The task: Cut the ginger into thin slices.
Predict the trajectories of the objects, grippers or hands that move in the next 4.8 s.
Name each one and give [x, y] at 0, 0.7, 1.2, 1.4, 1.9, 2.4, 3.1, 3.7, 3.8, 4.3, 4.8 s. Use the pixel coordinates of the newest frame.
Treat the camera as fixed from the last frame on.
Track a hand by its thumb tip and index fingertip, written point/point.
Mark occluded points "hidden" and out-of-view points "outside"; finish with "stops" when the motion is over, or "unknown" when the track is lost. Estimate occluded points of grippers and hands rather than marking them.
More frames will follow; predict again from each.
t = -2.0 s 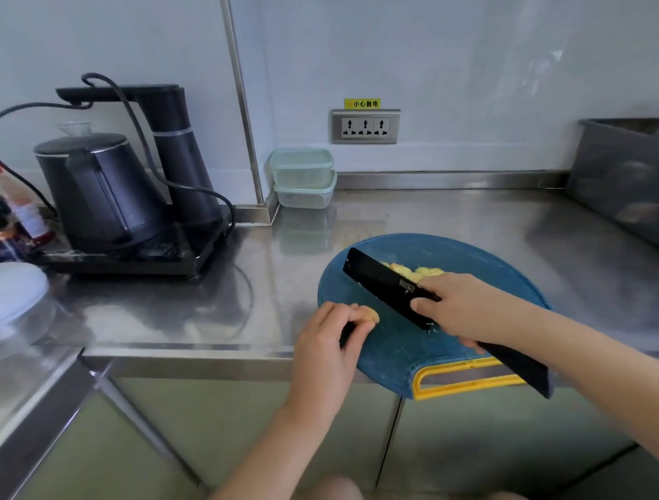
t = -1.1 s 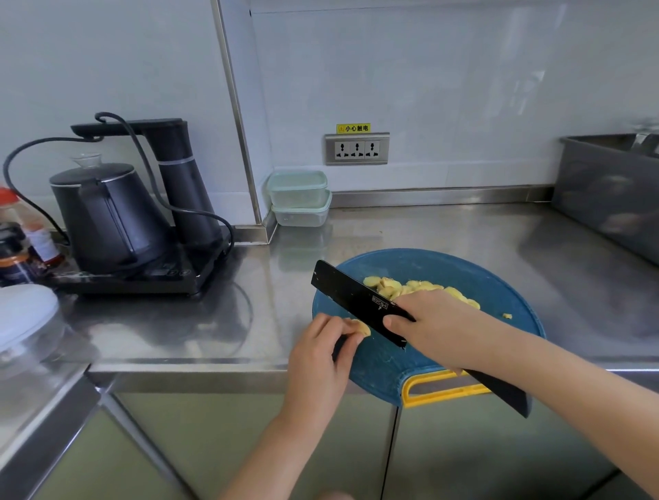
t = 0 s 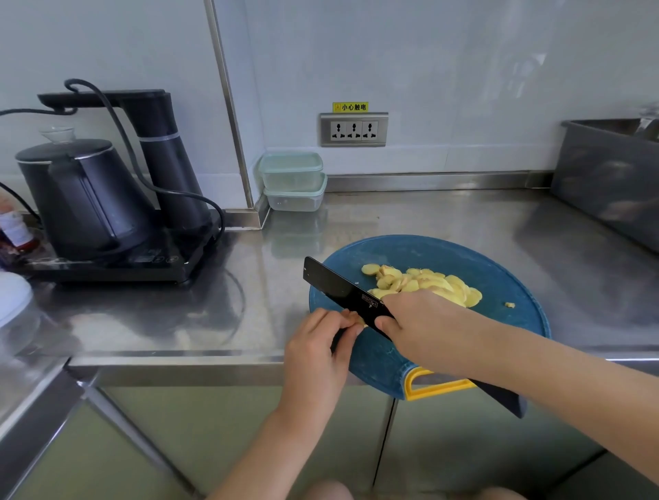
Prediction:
black kitchen knife: [364, 305] [342, 301] [390, 290] [402, 284] [374, 301] [373, 303] [360, 303] [368, 295] [385, 293] [394, 296] [379, 301]
right hand: [373, 312]/[387, 322] [357, 303]/[363, 317] [397, 308]/[398, 306] [416, 306]/[415, 303] [384, 301]/[392, 321] [380, 303]/[392, 325] [369, 301]/[382, 319] [377, 298]/[389, 308] [394, 314]/[399, 301] [404, 310]/[409, 317] [386, 306]/[391, 320]

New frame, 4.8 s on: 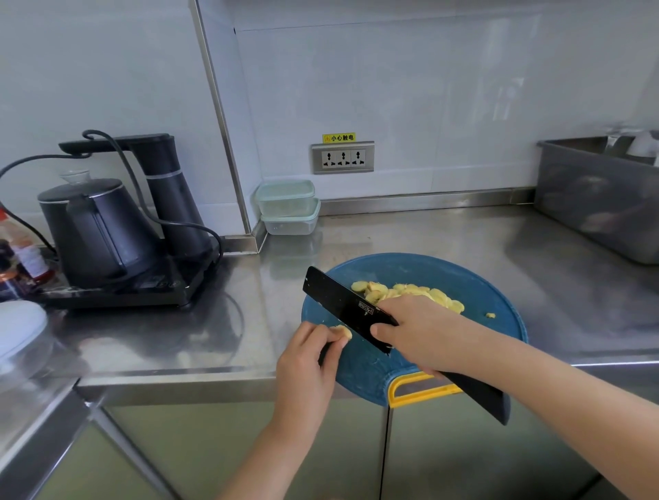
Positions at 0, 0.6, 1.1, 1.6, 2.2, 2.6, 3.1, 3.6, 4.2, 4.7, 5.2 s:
black kitchen knife: [361, 315] [355, 316] [354, 315] [347, 317] [341, 318] [375, 304] [377, 298] [353, 315] [350, 318] [348, 320] [338, 322]
right hand: [368, 320]/[374, 333] [362, 322]/[367, 336] [361, 322]/[364, 334] [356, 323]/[366, 338] [350, 327]/[358, 337] [391, 329]/[384, 320] [385, 307]/[393, 320] [365, 318]/[370, 331] [359, 321]/[364, 331] [356, 325]/[366, 338] [346, 329]/[357, 341]

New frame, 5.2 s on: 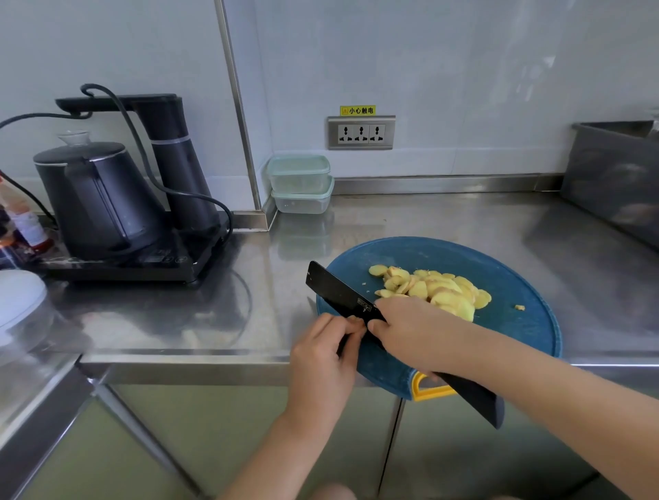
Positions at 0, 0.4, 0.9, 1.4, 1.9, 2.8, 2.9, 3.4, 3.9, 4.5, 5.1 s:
black kitchen knife: [357, 308] [355, 304] [404, 298] [405, 282] [375, 305] [369, 307] [368, 309] [363, 309] [358, 313] [368, 316] [368, 315]
right hand: [366, 315]/[377, 329] [372, 315]/[378, 331] [424, 324]/[408, 304] [422, 313]/[423, 313] [390, 317]/[398, 329] [387, 323]/[388, 331] [387, 322]/[387, 330] [381, 322]/[381, 330] [383, 331]/[380, 335] [384, 331]/[393, 331] [387, 327]/[390, 324]

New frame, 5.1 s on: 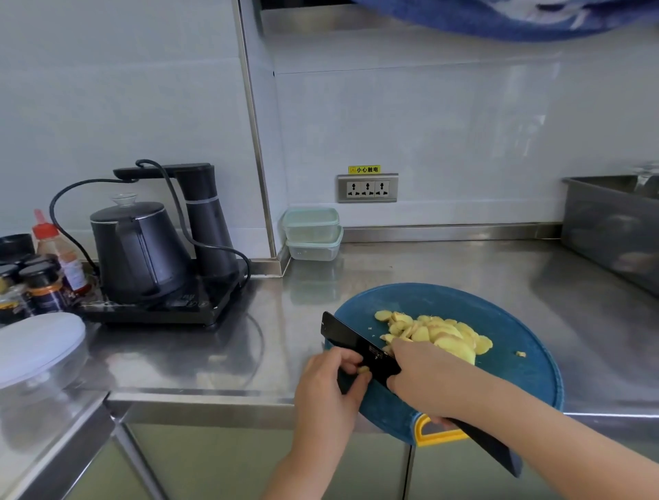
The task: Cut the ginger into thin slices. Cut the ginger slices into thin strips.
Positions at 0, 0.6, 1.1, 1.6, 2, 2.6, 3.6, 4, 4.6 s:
black kitchen knife: [373, 359] [417, 335] [408, 333] [373, 357] [371, 358] [488, 300] [484, 316] stops
left hand: [367, 374]/[366, 366] [367, 358]/[369, 365] [356, 357]/[346, 373] [352, 362]/[353, 378] [358, 363]/[361, 380] [382, 358]/[379, 373] [392, 366]/[387, 351] [402, 363]/[399, 346] [401, 361]/[404, 345]
right hand: [391, 371]/[394, 368] [431, 349]/[437, 333] [421, 346]/[423, 339] [387, 363]/[387, 361] [381, 362]/[383, 365] [507, 311]/[511, 297] [494, 327]/[503, 317] [494, 326]/[499, 313] [492, 326]/[495, 311]

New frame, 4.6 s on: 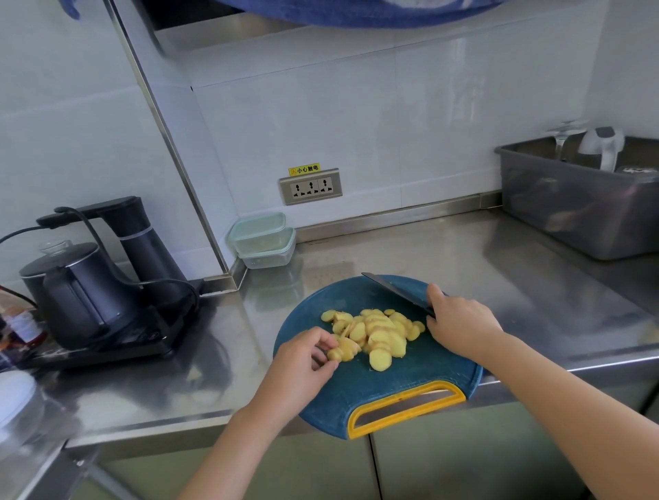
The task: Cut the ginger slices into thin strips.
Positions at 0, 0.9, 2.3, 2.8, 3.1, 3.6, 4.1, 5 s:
black kitchen knife: [414, 300] [415, 301] [345, 324] [349, 339] [334, 340] [321, 352] [312, 349] [307, 347]
small thick ginger piece: [336, 355] [340, 359] [285, 351] [303, 359] stops
left hand: [338, 360]/[339, 345] [340, 364]/[345, 355] [283, 345]/[289, 349] [300, 353]/[302, 355] [300, 355]/[294, 348] [301, 363]/[305, 344] [305, 366]/[303, 348] [301, 360]/[302, 358]
right hand: [425, 310]/[428, 295] [424, 312]/[429, 294] [358, 329]/[361, 334] [364, 341]/[366, 345] [346, 341]/[347, 342] [332, 361]/[335, 352] [321, 356]/[324, 345] [316, 351]/[321, 348]

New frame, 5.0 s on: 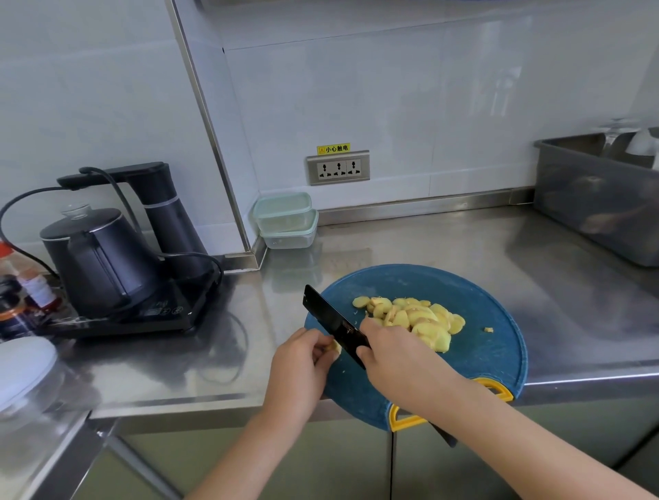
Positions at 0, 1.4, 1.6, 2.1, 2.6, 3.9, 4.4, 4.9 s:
black kitchen knife: [346, 334] [345, 334] [343, 334] [337, 335] [336, 332] [344, 337] [335, 339] [331, 337]
right hand: [356, 339]/[359, 336] [356, 334]/[362, 336] [354, 337]/[363, 348] [360, 359]/[355, 352] [350, 348]/[351, 345] [356, 346]/[360, 342] [365, 364]/[353, 346] [351, 365]/[347, 350]

